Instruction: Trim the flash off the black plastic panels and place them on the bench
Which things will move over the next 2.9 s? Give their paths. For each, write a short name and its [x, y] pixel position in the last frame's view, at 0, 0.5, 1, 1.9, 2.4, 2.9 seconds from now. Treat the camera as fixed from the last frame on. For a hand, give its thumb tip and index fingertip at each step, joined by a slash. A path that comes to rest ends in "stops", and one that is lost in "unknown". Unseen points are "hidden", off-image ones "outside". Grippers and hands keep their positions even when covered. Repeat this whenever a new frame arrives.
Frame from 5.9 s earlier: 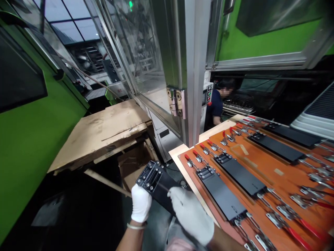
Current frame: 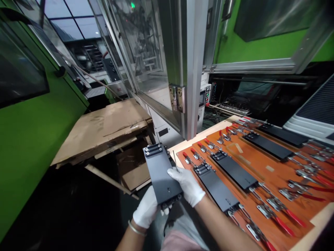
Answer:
black plastic panel: [162, 174] [146, 167] [143, 165] [145, 163] stops
thin metal trimming blade: [175, 162] [168, 176] [172, 180] [174, 179] [167, 182] [164, 187]
right hand: [168, 169]/[172, 174] [176, 183]/[170, 186] [175, 183]/[168, 182] [177, 182]/[168, 180] [173, 185]/[166, 187] [171, 189]/[165, 196]

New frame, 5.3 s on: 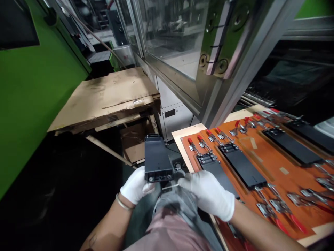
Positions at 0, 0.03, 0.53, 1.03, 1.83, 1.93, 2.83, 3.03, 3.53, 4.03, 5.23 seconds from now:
black plastic panel: [157, 158] [158, 158] [163, 159] [163, 158] [167, 157] [166, 157] [166, 160] [165, 160] [166, 159] [170, 164] [173, 163]
thin metal trimming blade: [172, 186] [171, 189] [177, 173] [176, 177] [179, 179] [179, 167] [171, 180] [170, 184] [167, 178] [171, 180] [172, 187]
left hand: [157, 175]/[150, 183] [157, 175]/[150, 182] [163, 175]/[155, 182] [162, 174]/[155, 180] [167, 174]/[160, 178] [167, 173]/[160, 178] [165, 173]/[160, 180] [165, 175]/[160, 180] [165, 175]/[161, 180] [170, 182]/[162, 188] [172, 179]/[164, 185]
right hand: [190, 187]/[183, 187] [190, 189]/[184, 190] [194, 180]/[183, 177] [195, 183]/[185, 180] [196, 181]/[188, 179] [197, 175]/[187, 172] [187, 183]/[175, 182] [187, 185]/[176, 187] [184, 183]/[171, 182] [187, 182]/[175, 182] [187, 186]/[178, 190]

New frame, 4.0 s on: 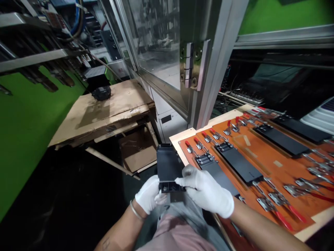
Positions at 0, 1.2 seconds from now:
right hand: [186, 182]/[175, 184] [187, 187]/[179, 192]

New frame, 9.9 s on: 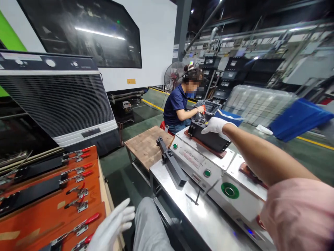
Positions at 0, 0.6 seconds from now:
right hand: [202, 131]/[207, 128] [209, 173]/[208, 177]

